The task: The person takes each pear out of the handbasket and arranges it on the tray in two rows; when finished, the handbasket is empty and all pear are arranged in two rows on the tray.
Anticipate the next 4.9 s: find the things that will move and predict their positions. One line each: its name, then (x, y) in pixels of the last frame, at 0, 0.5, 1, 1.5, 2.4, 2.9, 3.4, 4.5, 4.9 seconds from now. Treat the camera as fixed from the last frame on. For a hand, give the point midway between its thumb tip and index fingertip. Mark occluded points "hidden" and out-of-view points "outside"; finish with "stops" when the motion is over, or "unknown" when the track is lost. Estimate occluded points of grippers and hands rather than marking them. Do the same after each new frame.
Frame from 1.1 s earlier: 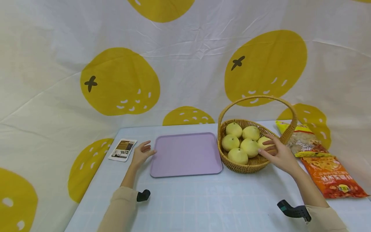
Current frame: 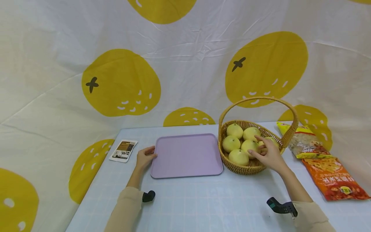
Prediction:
pale yellow pear: (250, 149) (250, 149) (250, 148) (250, 148) (251, 144) (247, 141) (221, 145) (186, 143) (176, 143)
right hand: (253, 145) (253, 143) (250, 147) (252, 146) (254, 143) (249, 139) (222, 144) (185, 140) (175, 141)

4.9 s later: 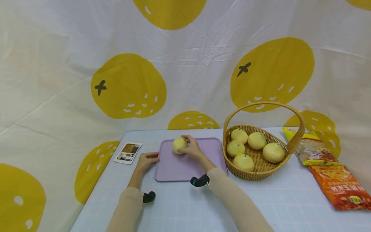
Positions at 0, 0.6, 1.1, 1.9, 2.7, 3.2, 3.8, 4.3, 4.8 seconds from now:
pale yellow pear: (180, 146) (173, 144) (170, 143) stops
right hand: (179, 144) (173, 141) (171, 144) (182, 142) (235, 148) (253, 153) (248, 157) (245, 159) (245, 161)

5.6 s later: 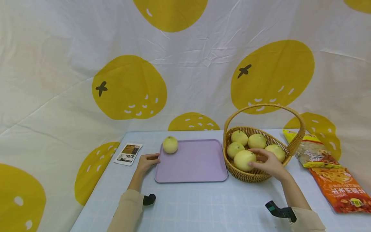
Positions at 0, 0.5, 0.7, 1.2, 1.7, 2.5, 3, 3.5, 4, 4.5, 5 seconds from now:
pale yellow pear: (245, 160) (247, 157) (247, 157) (235, 157) (213, 158) (193, 153) (190, 148) (188, 142) (185, 142) stops
right hand: (250, 158) (254, 155) (254, 155) (241, 154) (216, 156) (195, 150) (191, 144) (189, 138) (186, 140) (188, 141) (199, 145)

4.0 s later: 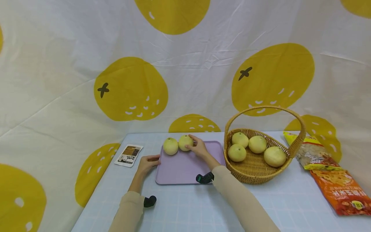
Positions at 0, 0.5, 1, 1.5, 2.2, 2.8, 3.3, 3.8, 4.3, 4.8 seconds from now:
right hand: (187, 141) (189, 142) (200, 146) (232, 154) (248, 151) (244, 150) (240, 150) (239, 151) (238, 154) (237, 151)

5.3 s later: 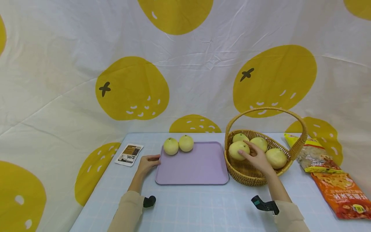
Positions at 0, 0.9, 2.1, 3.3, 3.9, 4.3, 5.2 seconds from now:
pale yellow pear: (239, 151) (238, 152) (217, 151) (202, 146) stops
right hand: (243, 147) (241, 149) (219, 148) (204, 143) stops

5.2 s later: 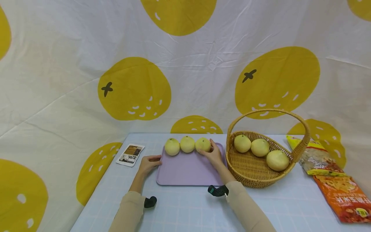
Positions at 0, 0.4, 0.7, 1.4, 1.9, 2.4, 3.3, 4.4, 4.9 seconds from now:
right hand: (205, 145) (207, 147) (207, 146) (219, 150) (242, 148) (251, 136) (245, 134) (238, 146) (241, 144)

